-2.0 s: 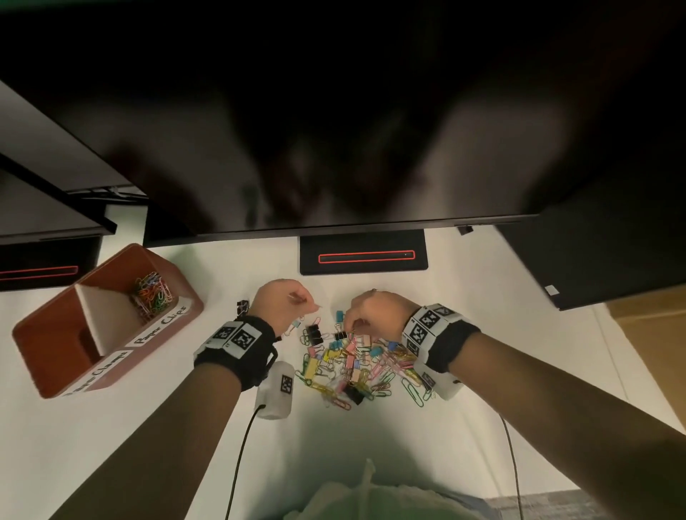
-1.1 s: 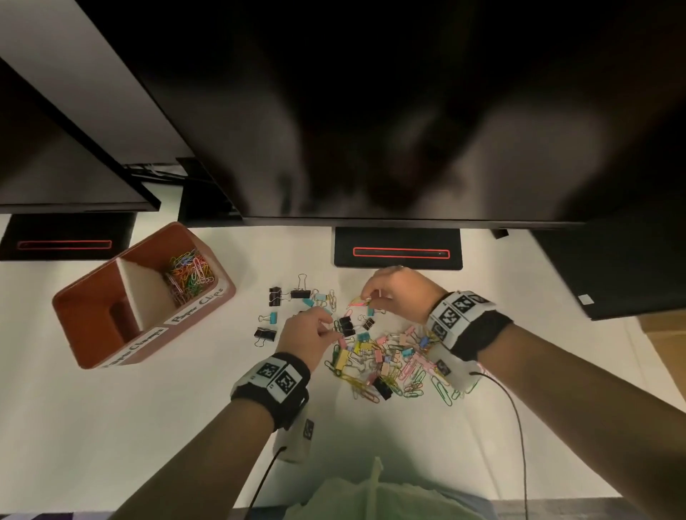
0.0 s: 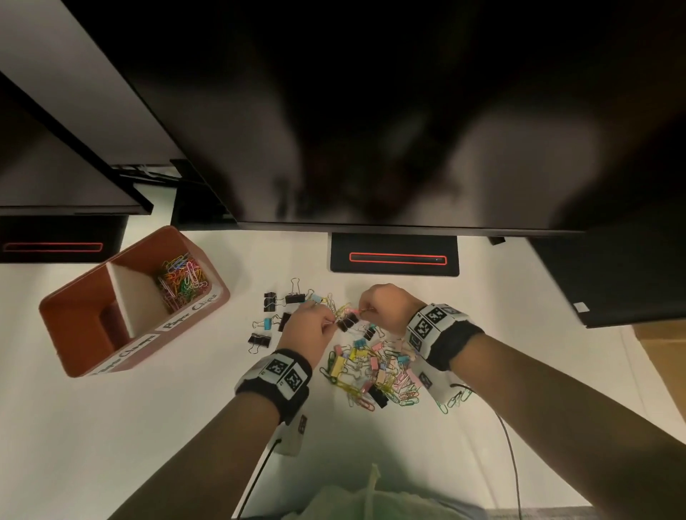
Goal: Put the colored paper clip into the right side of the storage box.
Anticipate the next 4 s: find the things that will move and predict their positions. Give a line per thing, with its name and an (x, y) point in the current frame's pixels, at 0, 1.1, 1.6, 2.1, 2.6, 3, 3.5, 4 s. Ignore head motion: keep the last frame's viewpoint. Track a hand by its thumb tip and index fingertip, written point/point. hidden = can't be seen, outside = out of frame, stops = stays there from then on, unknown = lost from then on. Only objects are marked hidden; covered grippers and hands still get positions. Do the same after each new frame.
bunch of pink and orange paper clips: (356, 312) (165, 271) hidden hidden hidden hidden hidden hidden
left hand: (335, 321)/(334, 317) (158, 273)/(154, 277) (268, 288)/(272, 278) (313, 306)/(315, 296) (309, 302)/(315, 294) (317, 298)/(320, 298) (335, 305)/(336, 309) (325, 306)/(327, 300)
right hand: (361, 312)/(362, 312) (168, 275)/(171, 265) (327, 275)/(318, 270) (348, 313)/(341, 307) (354, 315)/(346, 308) (360, 310)/(355, 312) (389, 316)/(379, 308) (387, 327)/(370, 317)

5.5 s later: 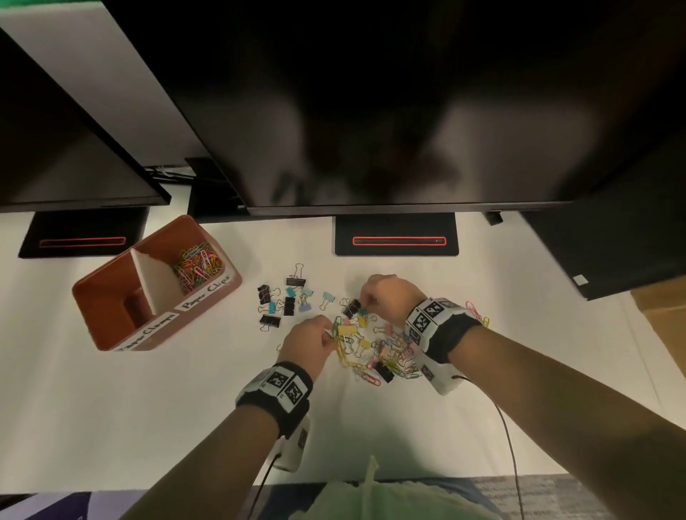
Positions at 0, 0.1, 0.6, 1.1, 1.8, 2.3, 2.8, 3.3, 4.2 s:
bunch of green and yellow paper clips: (329, 332) (334, 332) (335, 321) (186, 258) hidden hidden hidden hidden hidden
large black binder clip: (384, 372) (384, 372) (384, 372) (384, 372) (384, 372) (399, 348) (386, 335) (402, 363) (402, 363)
left hand: (337, 338)/(333, 325) (336, 333)/(334, 328) (328, 326)/(327, 326) (185, 269)/(179, 268) (277, 299)/(286, 291) (358, 365)/(340, 315) (342, 344)/(340, 334) (343, 342)/(345, 335) (341, 361)/(344, 351)
right hand: (369, 306)/(365, 306) (370, 312)/(364, 306) (382, 301)/(374, 302) (243, 262)/(241, 261) (329, 327)/(328, 326) (398, 365)/(385, 335) (367, 375)/(366, 351) (400, 361)/(389, 340) (410, 356)/(402, 346)

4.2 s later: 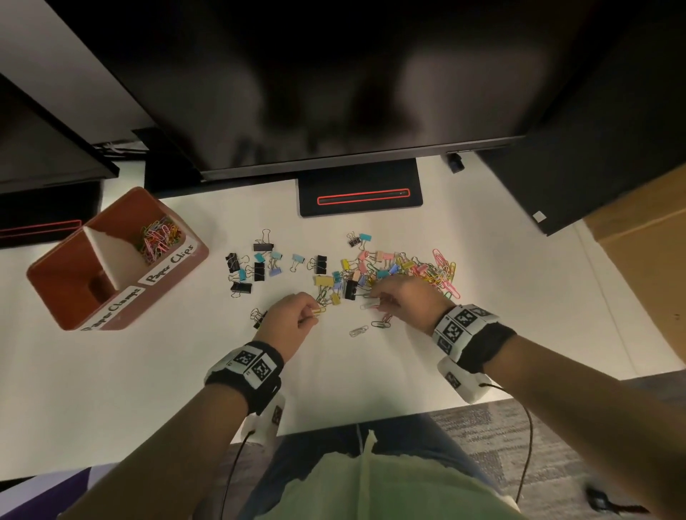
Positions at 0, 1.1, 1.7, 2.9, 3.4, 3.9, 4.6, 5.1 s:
large black binder clip: (350, 289) (350, 289) (350, 289) (350, 289) (350, 289) (350, 289) (332, 289) (323, 289)
left hand: (314, 317)/(316, 308) (316, 311)/(319, 311) (318, 312)/(319, 311) (350, 333)/(354, 323) (357, 320)/(356, 319) (294, 275)/(294, 273) (165, 242)/(165, 223) (331, 298)/(325, 264)
right hand: (380, 305)/(372, 296) (388, 292)/(384, 285) (368, 295)/(360, 264) (385, 320)/(375, 314) (377, 317)/(379, 319) (328, 269)/(322, 269) (177, 220)/(173, 214) (340, 316)/(344, 288)

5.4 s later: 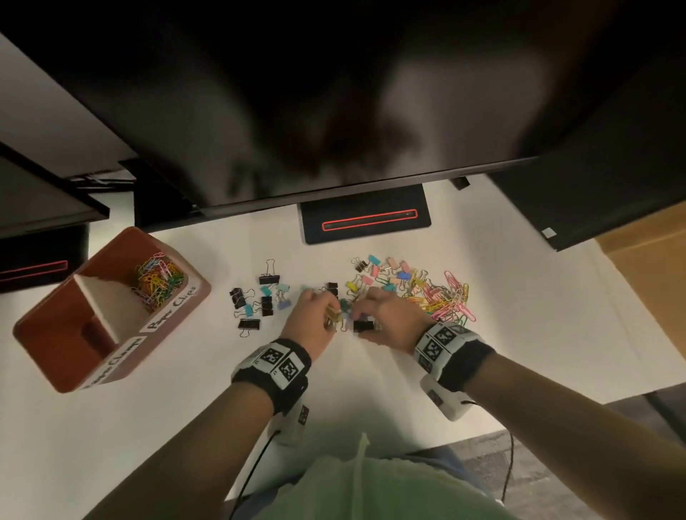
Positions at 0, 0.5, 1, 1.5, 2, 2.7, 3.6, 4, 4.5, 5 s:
bunch of pink and green paper clips: hidden hidden hidden hidden hidden (371, 310) (417, 359) (395, 349) (209, 274) (113, 266)
yellow binder clip: (332, 318) hidden hidden hidden (300, 314) stops
left hand: (333, 328)/(341, 309) (325, 316)/(320, 304) (329, 311)/(326, 308) (339, 315)/(343, 310) (382, 324)/(377, 312) (364, 324)/(364, 321) (393, 342)/(390, 341) (367, 341)/(373, 331) (182, 289)/(182, 292) (103, 285)/(108, 267)
right hand: (360, 335)/(355, 318) (370, 297)/(360, 289) (368, 285)/(367, 286) (401, 292)/(388, 285) (395, 317)/(394, 322) (384, 300)/(376, 303) (435, 347)/(431, 351) (414, 336)/(403, 337) (221, 276)/(215, 277) (120, 262)/(122, 252)

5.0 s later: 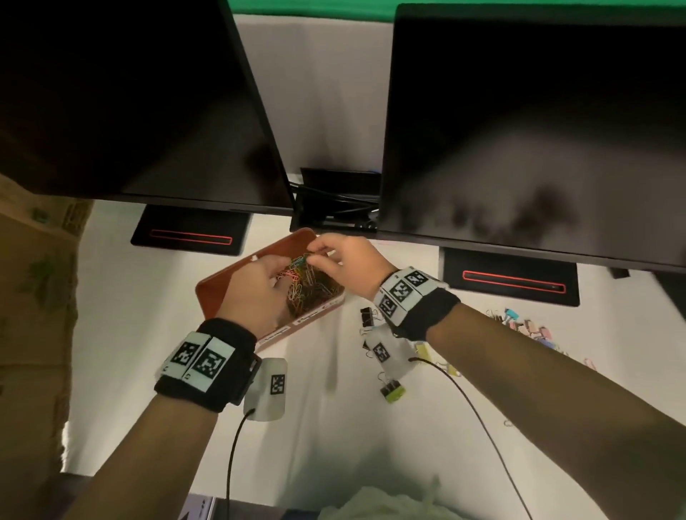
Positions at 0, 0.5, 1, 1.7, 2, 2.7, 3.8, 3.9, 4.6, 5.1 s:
bunch of mixed-color paper clips: hidden hidden hidden hidden hidden hidden hidden hidden (606, 371) (578, 344)
small bunch of yellow and pink paper clips: hidden hidden hidden hidden hidden hidden hidden hidden (522, 383) (513, 372)
left hand: (288, 274)/(292, 259) (425, 289)/(412, 262) (394, 275)/(389, 251) (409, 282)/(402, 282) (501, 348)/(505, 342) (502, 367)/(497, 364) (544, 399)/(542, 384) (535, 393)/(532, 382) (520, 382)/(517, 372) (512, 376)/(507, 368)
right hand: (311, 260)/(308, 250) (500, 344)/(495, 335) (529, 368)/(523, 348) (506, 344)/(508, 335) (520, 347)/(520, 343) (521, 355)/(521, 354) (599, 410)/(597, 408) (597, 400)/(594, 398) (597, 377)/(589, 365) (574, 350)/(565, 339)

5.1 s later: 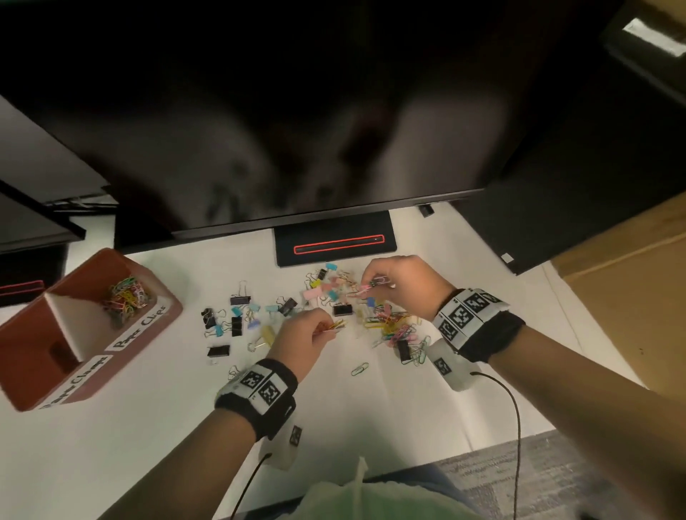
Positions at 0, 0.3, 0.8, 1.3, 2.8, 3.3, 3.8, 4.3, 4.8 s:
bunch of mixed-color paper clips: (371, 284) (211, 277) (80, 291) hidden hidden hidden hidden hidden hidden
small bunch of yellow and pink paper clips: (337, 326) (163, 302) (68, 308) hidden hidden hidden hidden hidden hidden
bunch of yellow paper clips: hidden hidden hidden hidden (399, 311) (398, 304) (290, 287) (94, 289) hidden
yellow paper clip: hidden hidden hidden hidden (372, 320) (370, 327) (256, 297) (86, 303) hidden
left hand: (334, 330)/(332, 325) (171, 308)/(159, 313) (76, 310)/(73, 290) (324, 329)/(325, 317) (367, 319)/(365, 315) (364, 320)/(364, 317) (252, 307)/(252, 305) (86, 310)/(83, 298) (315, 333)/(317, 318)
right hand: (369, 291)/(361, 283) (205, 288)/(199, 281) (91, 286)/(85, 277) (386, 300)/(379, 285) (410, 314)/(404, 308) (407, 302)/(403, 301) (296, 285)/(291, 283) (90, 302)/(95, 269) (370, 288)/(359, 275)

